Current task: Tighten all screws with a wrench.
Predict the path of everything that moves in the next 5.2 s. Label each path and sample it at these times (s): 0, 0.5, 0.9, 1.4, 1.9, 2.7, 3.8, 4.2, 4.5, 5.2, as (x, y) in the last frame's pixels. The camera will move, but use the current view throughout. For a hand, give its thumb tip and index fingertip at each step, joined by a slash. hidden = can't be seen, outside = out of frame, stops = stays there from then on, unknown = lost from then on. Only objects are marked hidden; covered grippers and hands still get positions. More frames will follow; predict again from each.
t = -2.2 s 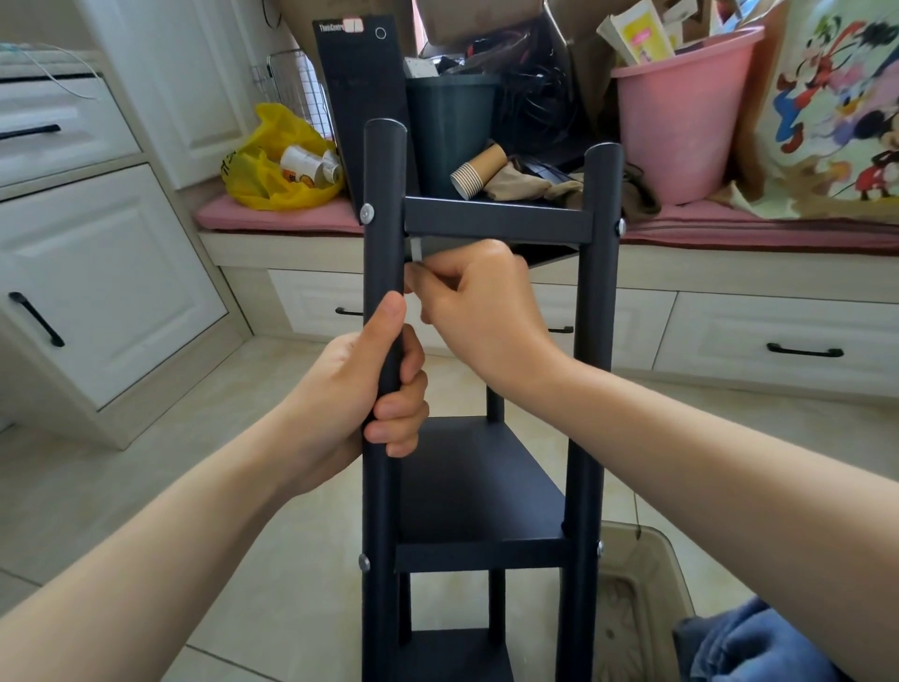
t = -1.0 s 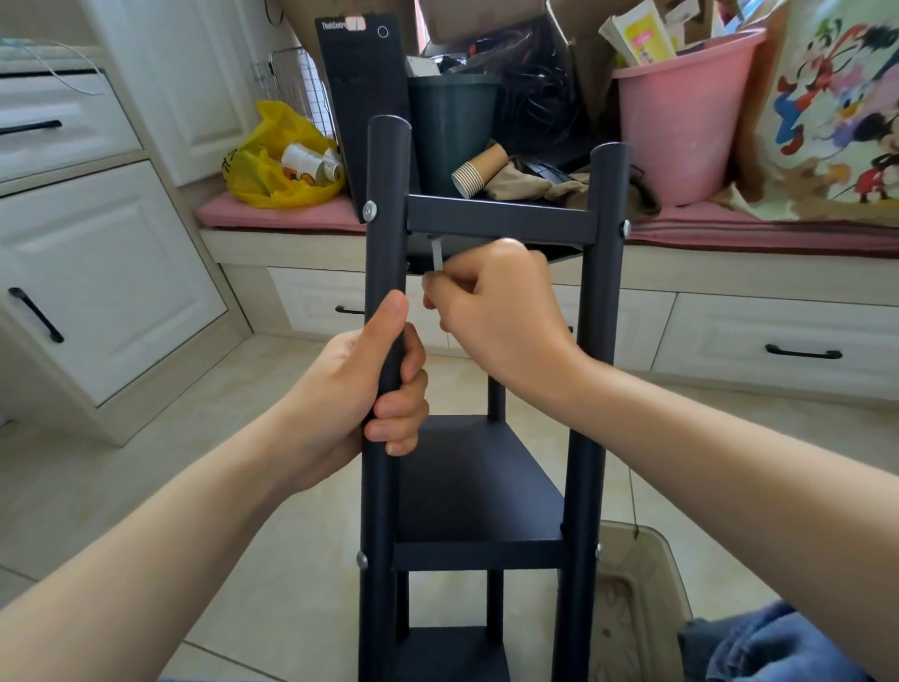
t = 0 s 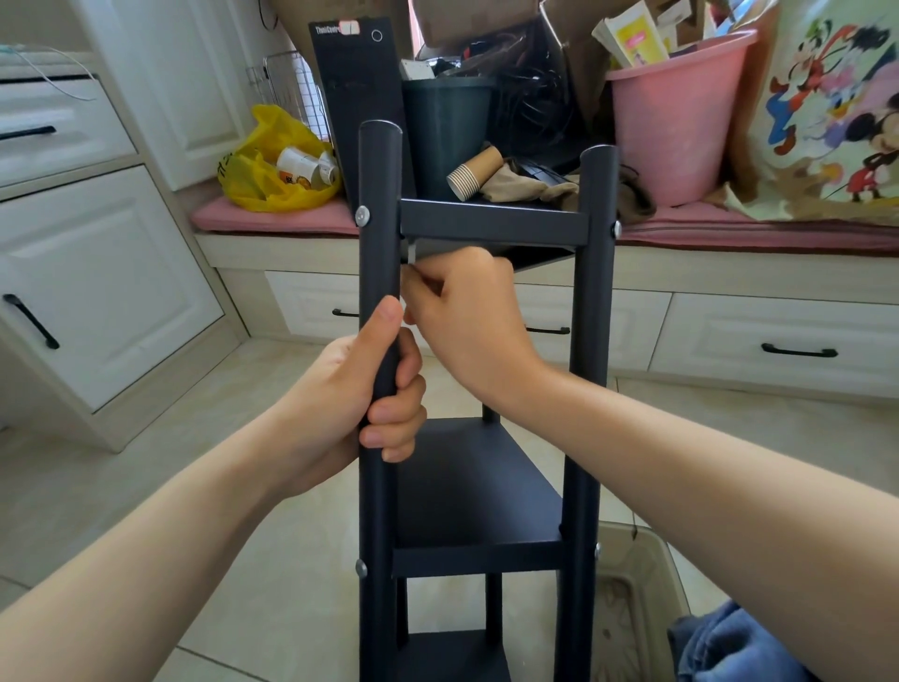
black three-tier metal shelf rack: (471, 488) (465, 488) (456, 482) (443, 472) (433, 465) (424, 440) (414, 437) (412, 439) (411, 431) (450, 416)
small silver open-end wrench: (412, 255) (407, 258) (404, 261) (461, 261) (540, 214) (517, 211) (442, 236) (385, 263) (379, 261) (411, 235)
left hand: (408, 296)/(401, 384) (399, 297)/(396, 385) (390, 294)/(388, 377) (413, 334)/(364, 365) (399, 333)/(337, 357) (376, 309)/(331, 344) (324, 303)/(311, 329) (298, 293)/(288, 306) (334, 301)/(276, 250) (430, 319)/(440, 323)
right hand: (408, 264)/(415, 312) (396, 263)/(399, 295) (403, 276)/(413, 322) (461, 282)/(465, 333) (527, 232)/(511, 276) (500, 229)/(478, 263) (429, 266)/(409, 286) (380, 301)/(360, 317) (370, 292)/(345, 296) (405, 259)/(379, 268)

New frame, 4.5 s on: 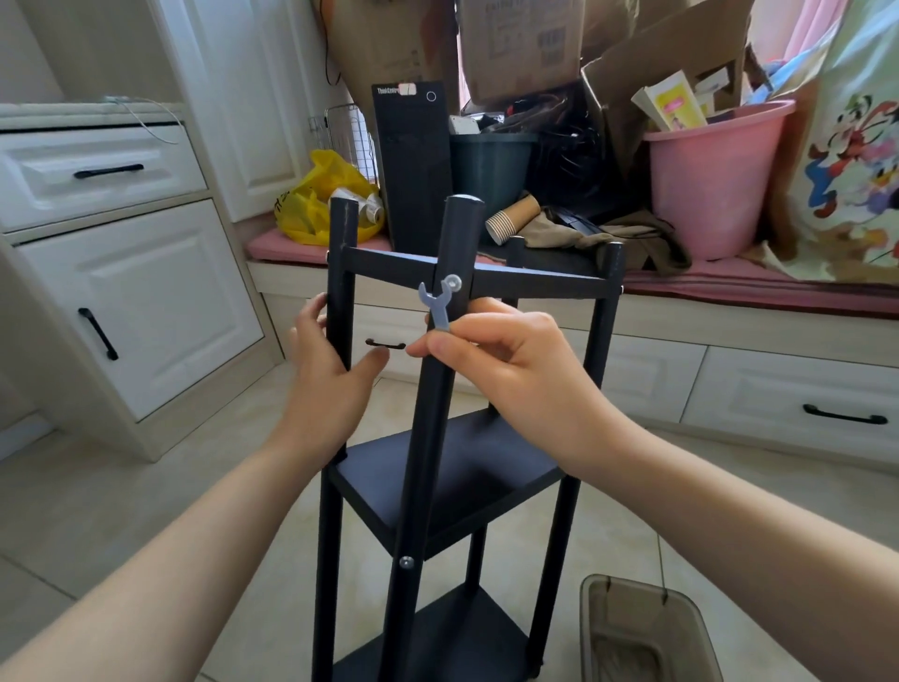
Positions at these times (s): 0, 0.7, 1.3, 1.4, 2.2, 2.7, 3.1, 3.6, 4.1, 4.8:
black three-tier metal shelf rack: (452, 471) (492, 460) (505, 467) (510, 473) (487, 476) (469, 467) (458, 466) stops
small silver open-end wrench: (440, 312) (469, 290) (496, 282) (508, 280) (472, 320) (439, 298) (423, 289) (423, 288) (427, 289) (433, 291)
left hand: (385, 340)/(339, 291) (478, 365)/(485, 369) (490, 368)/(490, 399) (491, 368)/(489, 402) (450, 349)/(460, 383) (427, 351)/(416, 386) (418, 355)/(407, 394) (419, 361)/(412, 407) (426, 359)/(417, 403) (424, 349)/(410, 395)
right hand: (430, 340)/(406, 342) (462, 311)/(437, 317) (488, 303)/(467, 332) (497, 300)/(479, 333) (465, 336)/(447, 358) (431, 315)/(417, 335) (413, 302)/(418, 331) (412, 298)/(407, 329) (420, 290)/(407, 318) (418, 304)/(423, 341)

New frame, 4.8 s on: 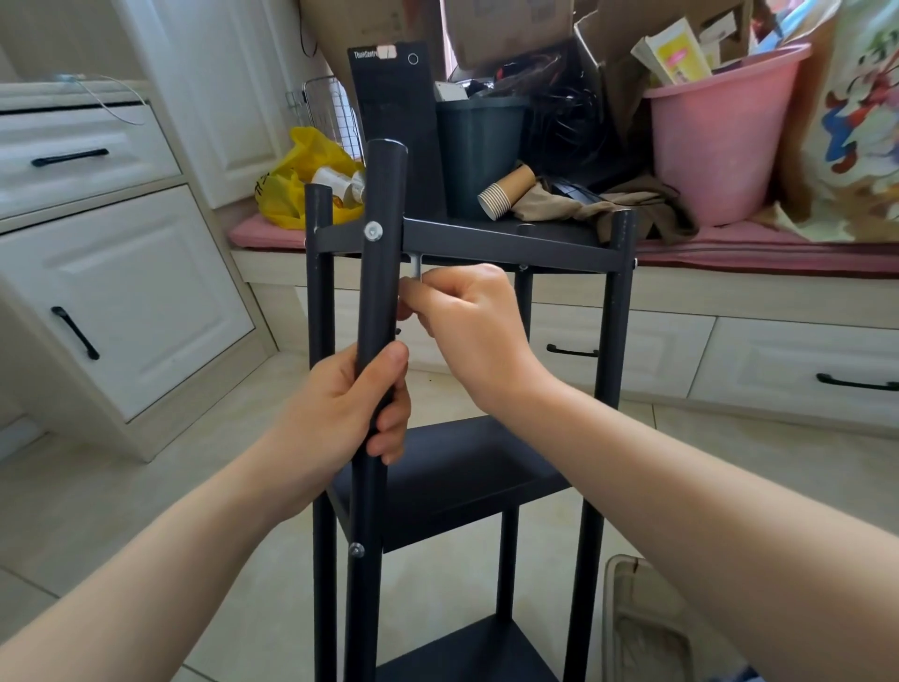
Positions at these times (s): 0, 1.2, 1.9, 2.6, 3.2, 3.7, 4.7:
black three-tier metal shelf rack: (447, 471) (444, 477) (489, 484) (489, 479) (472, 475) (448, 463) (478, 460)
small silver open-end wrench: (416, 267) (413, 267) (485, 266) (481, 257) (475, 267) (509, 345) (506, 516)
left hand: (408, 334)/(396, 387) (415, 346)/(400, 387) (494, 374)/(476, 381) (457, 478)/(449, 422) (489, 575)/(483, 580) (483, 554)/(474, 572) (490, 544)/(480, 544)
right hand: (401, 284)/(407, 326) (400, 285)/(403, 331) (462, 294)/(444, 313) (458, 283)/(437, 290) (454, 294)/(435, 304) (494, 363)/(482, 386) (497, 538)/(475, 533)

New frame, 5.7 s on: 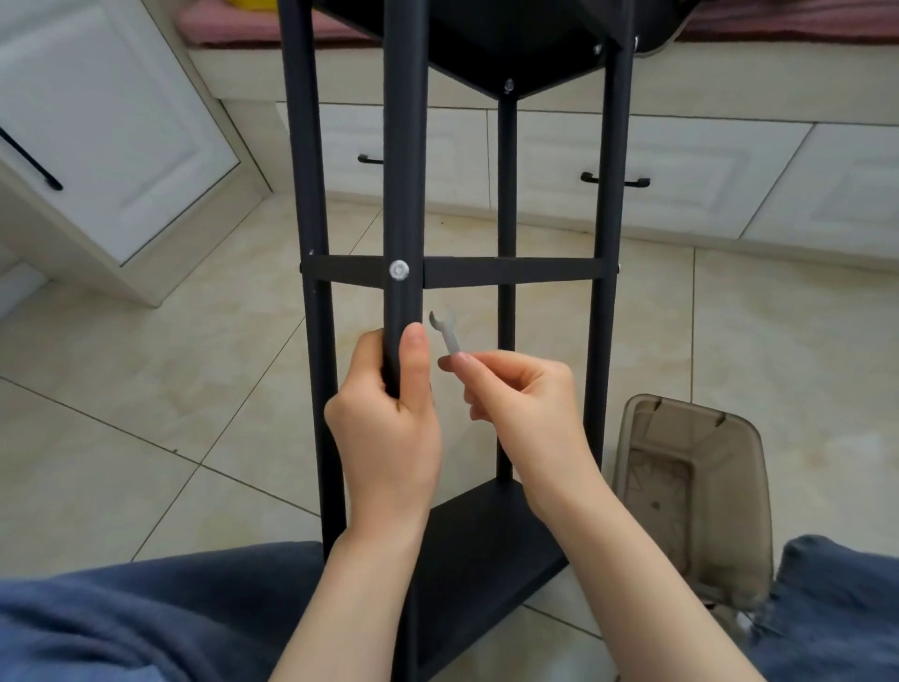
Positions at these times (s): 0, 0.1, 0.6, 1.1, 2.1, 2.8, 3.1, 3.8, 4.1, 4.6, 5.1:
small silver open-end wrench: (448, 337) (445, 334) (438, 313) (444, 296) (434, 292) (420, 288) (401, 287) (406, 306) (407, 307) (406, 298) (409, 294)
left hand: (410, 322)/(428, 348) (411, 320)/(430, 345) (413, 326)/(429, 332) (419, 318)/(435, 332) (382, 317)/(419, 358) (367, 312)/(410, 342) (356, 312)/(401, 344) (351, 319)/(393, 351) (348, 318)/(393, 351) (349, 318)/(396, 347) (354, 318)/(401, 347)
right hand: (455, 356)/(439, 359) (454, 354)/(437, 354) (438, 331)/(421, 345) (446, 313)/(429, 327) (435, 311)/(424, 320) (424, 310)/(415, 312) (406, 307)/(400, 306) (403, 323)/(393, 345) (407, 331)/(391, 347) (411, 318)/(404, 345) (404, 305)/(392, 326)

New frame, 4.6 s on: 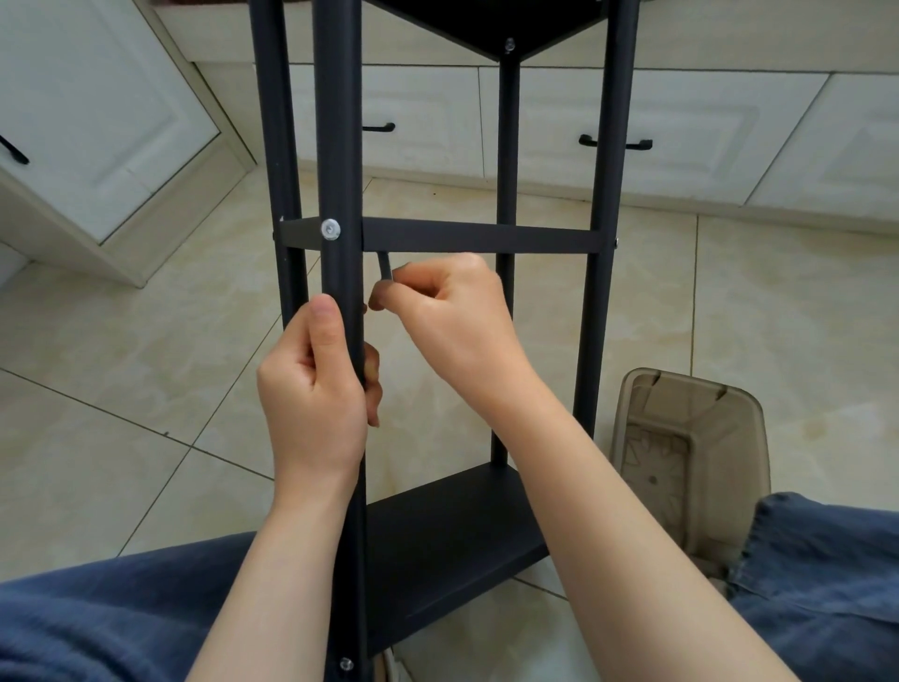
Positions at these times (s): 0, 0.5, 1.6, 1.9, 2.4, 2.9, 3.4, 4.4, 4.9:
black three-tier metal shelf rack: (435, 236) (444, 236) (444, 239) (452, 239) (471, 242) (482, 235) (483, 241) (511, 260) (524, 268)
small silver open-end wrench: (385, 267) (388, 263) (383, 273) (396, 273) (404, 266) hidden hidden (737, 225) (712, 216)
left hand: (316, 289)/(373, 321) (321, 288)/(379, 321) (321, 295)/(375, 329) (329, 292)/(381, 331) (344, 297)/(391, 341) (359, 290)/(403, 332) (356, 294)/(398, 335) (420, 344)/(408, 360) (408, 367)/(396, 370)
right hand: (390, 289)/(385, 320) (383, 275)/(371, 299) (386, 295)/(377, 330) (401, 293)/(386, 318) (412, 280)/(405, 324) (409, 271)/(396, 284) (402, 272)/(391, 280) (731, 248)/(697, 262) (696, 239)/(682, 254)

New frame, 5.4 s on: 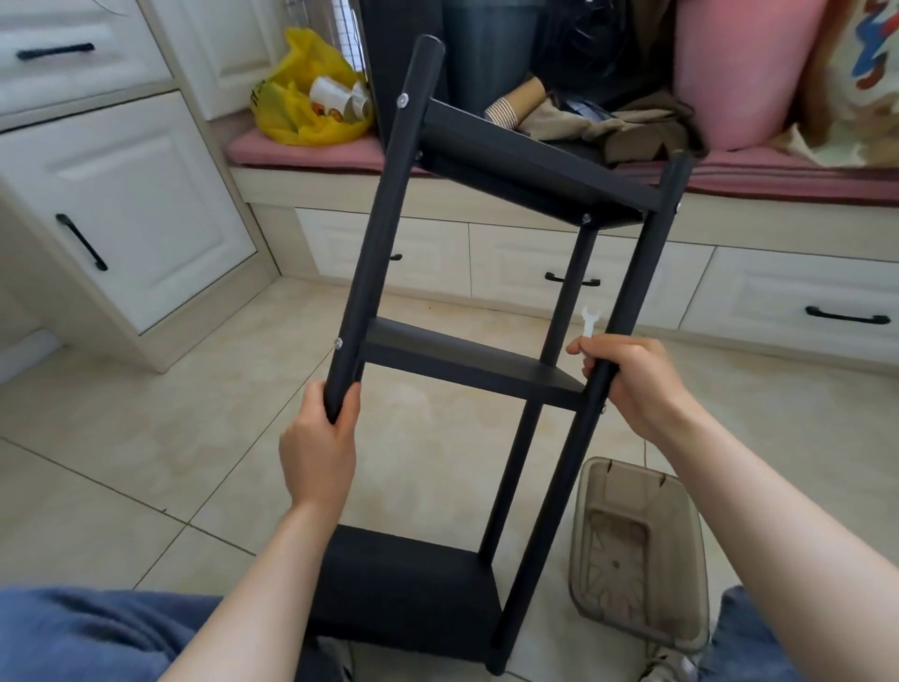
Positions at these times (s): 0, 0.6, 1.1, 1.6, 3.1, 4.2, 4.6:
black three-tier metal shelf rack: (471, 361) (435, 369) (443, 378) (453, 383) (479, 375) (466, 368) (459, 370)
small silver open-end wrench: (589, 329) (500, 277) (450, 275) (439, 284) (530, 335) (451, 408) (439, 404)
left hand: (350, 385)/(340, 408) (314, 393)/(321, 406) (331, 420)/(334, 408) (377, 340)/(384, 323) (478, 449)/(492, 355) (440, 440)/(457, 348) (426, 445)/(447, 353)
right hand: (579, 346)/(568, 357) (492, 299)/(479, 312) (441, 295)/(425, 310) (430, 305)/(411, 315) (517, 358)/(497, 363) (455, 428)/(437, 434) (443, 422)/(428, 420)

